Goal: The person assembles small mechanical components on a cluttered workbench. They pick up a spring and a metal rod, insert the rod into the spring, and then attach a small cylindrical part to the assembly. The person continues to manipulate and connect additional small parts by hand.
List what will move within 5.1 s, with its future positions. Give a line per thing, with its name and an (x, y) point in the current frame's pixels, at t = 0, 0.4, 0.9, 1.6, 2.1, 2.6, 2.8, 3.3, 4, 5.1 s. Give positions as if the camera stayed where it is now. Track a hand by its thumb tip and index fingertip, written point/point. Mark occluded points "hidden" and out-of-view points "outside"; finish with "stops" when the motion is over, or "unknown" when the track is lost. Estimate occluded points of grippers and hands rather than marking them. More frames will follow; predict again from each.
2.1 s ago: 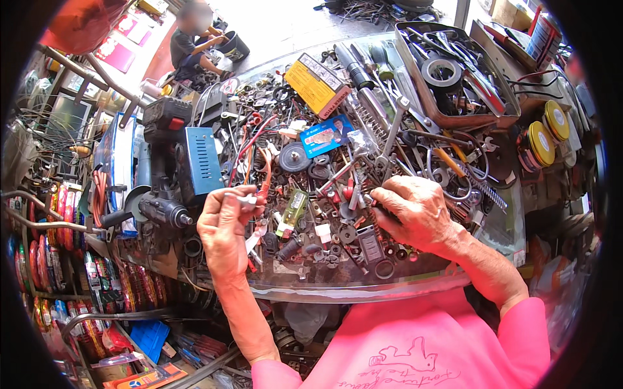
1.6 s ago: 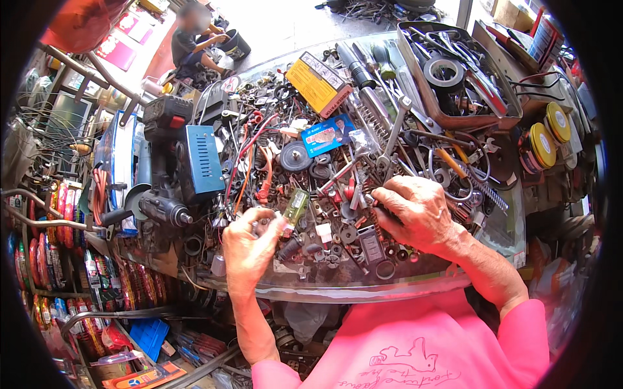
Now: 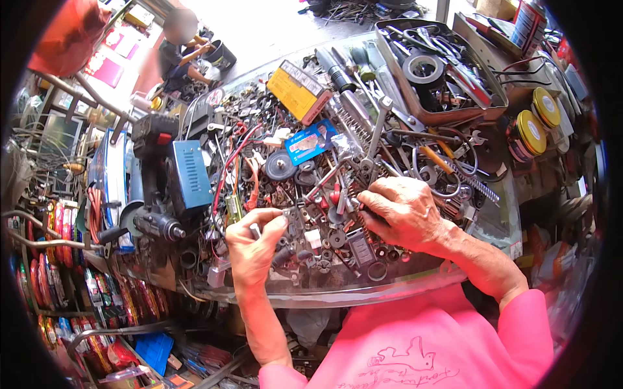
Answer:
silver metal bolt: (356, 203) (369, 187) (364, 203) (371, 199) (321, 198) hidden hidden hidden hidden (335, 212)
gray steel nut: hidden (334, 187) (355, 201) (283, 185) (238, 175) (226, 179) (230, 177) (231, 175) (233, 178) (292, 188)
short metal rod: (255, 230) (278, 221) (317, 206) (267, 201) (242, 201) (232, 204) hidden hidden hidden (259, 203)
left hand: (284, 216)/(282, 213) (319, 186)/(330, 188) (350, 207)/(351, 200) (293, 193)/(296, 191) (227, 181)/(233, 176) (220, 184)/(221, 177) (224, 184)/(222, 178) (226, 182)/(223, 177) (227, 184)/(225, 176) (280, 191)/(290, 183)
right hand: (367, 212)/(368, 199) (377, 206)/(378, 179) (372, 213)/(368, 194) (379, 209)/(375, 188) (336, 220)/(334, 210) (309, 218)/(310, 204) (302, 208)/(314, 201) (292, 244)/(291, 236) (276, 247)/(277, 237) (346, 220)/(342, 203)

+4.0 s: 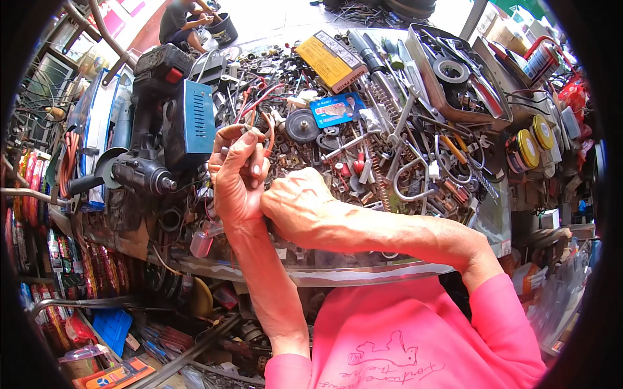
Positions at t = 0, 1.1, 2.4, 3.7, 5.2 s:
silver metal bolt: hidden (361, 181) (354, 189) (351, 190) (350, 193)
gray steel nut: (250, 130) (319, 150) hidden hidden hidden
short metal rod: hidden (280, 160) (267, 172) (266, 180) (270, 170)
left hand: (242, 135)/(241, 128) (308, 150)/(316, 145) (289, 165)/(278, 153) (285, 178)/(282, 174) (282, 164)/(275, 156)
right hand: (276, 219)/(279, 209) (370, 191)/(371, 172) (366, 200)/(369, 183) (361, 201)/(363, 184) (359, 203)/(362, 189)

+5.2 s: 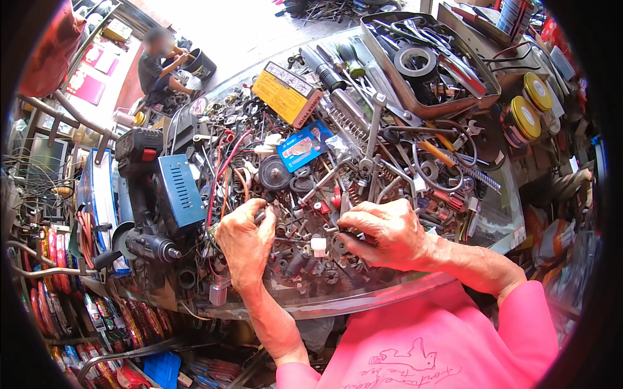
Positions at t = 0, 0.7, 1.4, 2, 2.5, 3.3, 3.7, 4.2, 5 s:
silver metal bolt: (333, 230) (351, 213) (344, 230) (341, 227) (341, 230) (343, 231) (341, 230) (344, 228) (331, 228)
small brass nut: hidden (316, 231) (338, 231) (333, 228) (332, 231) (335, 232) (335, 231) (341, 228) hidden
short metal rod: (260, 217) (282, 242) (298, 240) (292, 239) (292, 240) (293, 242) (295, 241) hidden hidden
left hand: (270, 210)/(262, 202) (319, 241)/(314, 223) (339, 243)/(337, 220) (334, 240)/(327, 217) (335, 241)/(329, 220) (337, 242)/(330, 220) (339, 241)/(334, 219) (338, 233)/(337, 221) (323, 224)/(323, 226)
right hand: (345, 236)/(344, 223) (366, 223)/(366, 202) (361, 235)/(356, 216) (355, 237)/(357, 214) (350, 238)/(353, 215) (351, 240)/(356, 222) (350, 243)/(354, 222) (355, 241)/(353, 219) (343, 243)/(352, 220)

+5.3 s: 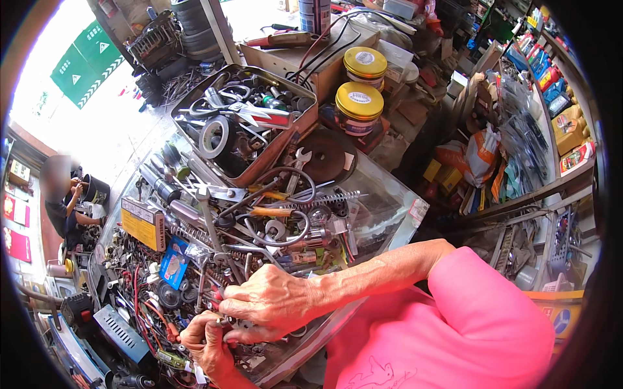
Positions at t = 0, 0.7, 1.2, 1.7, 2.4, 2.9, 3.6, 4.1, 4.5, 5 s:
silver metal bolt: (224, 322) (226, 321) (233, 316) (243, 316) (246, 302) (244, 302) (244, 305) (236, 307) (236, 306) (243, 311)
left hand: (212, 320)/(222, 323) (209, 320)/(222, 325) (224, 315)/(230, 314) (230, 317)/(236, 315) (237, 309)/(246, 305) (236, 307)/(244, 301) (232, 310)/(239, 301) (239, 315)/(228, 297) (232, 316)/(230, 300) (226, 313)/(232, 303)
right hand: (233, 332)/(235, 312) (234, 332)/(240, 311) (245, 327)/(240, 307) (251, 333)/(243, 309) (257, 315)/(246, 301) (253, 315)/(243, 297) (247, 312)/(249, 300) (244, 308)/(240, 298) (247, 307)/(238, 299) (248, 311)/(240, 303)

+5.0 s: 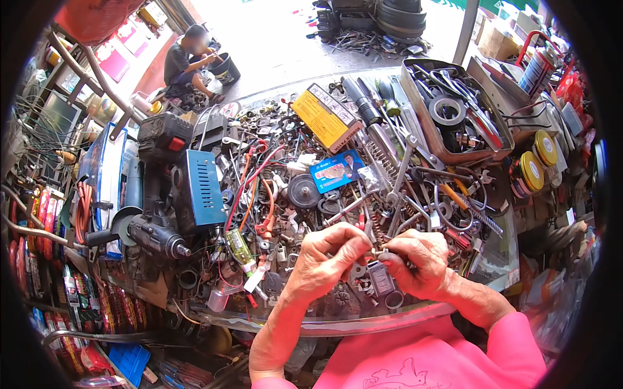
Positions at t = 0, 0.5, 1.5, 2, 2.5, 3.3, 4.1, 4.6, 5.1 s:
silver metal bolt: (380, 254) (377, 247) (372, 241) (375, 240) (373, 240) (373, 239) (378, 253) (377, 255) (374, 260)
round orange reflector with gray back: (303, 192) (303, 192) (286, 172) (292, 177) stops
left hand: (363, 245)/(369, 241) (361, 238)/(371, 242) (271, 189)/(267, 188) (330, 229)/(331, 218) (286, 217)/(293, 201) (294, 225)/(294, 221) (372, 261)/(372, 247) (372, 262)/(371, 249) (371, 264)/(370, 253)

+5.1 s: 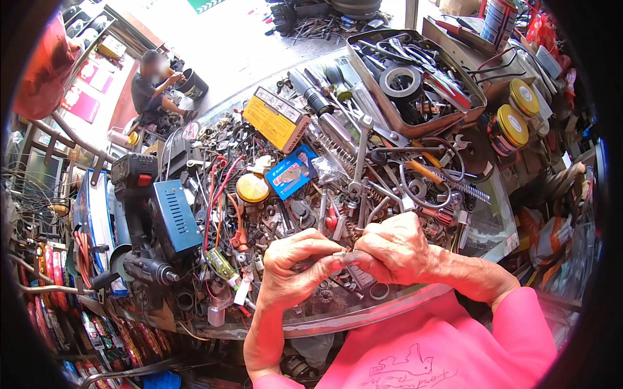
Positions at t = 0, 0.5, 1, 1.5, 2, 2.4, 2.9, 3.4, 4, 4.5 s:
silver metal bolt: (347, 256) (346, 247) (344, 247) (343, 245) (348, 241) (347, 244) (352, 239) stops
left hand: (343, 260)/(341, 249) (339, 253)/(337, 245) (339, 254)/(338, 245) (340, 253)/(339, 239) (344, 252)/(343, 234) (343, 245)/(345, 236) (346, 245)/(348, 232) (340, 241)/(344, 234) (339, 244)/(339, 224) (340, 250)/(341, 228)
right hand: (351, 261)/(361, 249) (347, 257)/(352, 238) (348, 258)/(352, 242) (349, 255)/(351, 237) (355, 248)/(354, 233) (356, 252)/(355, 237) (357, 248)/(357, 233) (358, 246)/(358, 230) (353, 249)/(356, 235) (352, 255)/(353, 238)

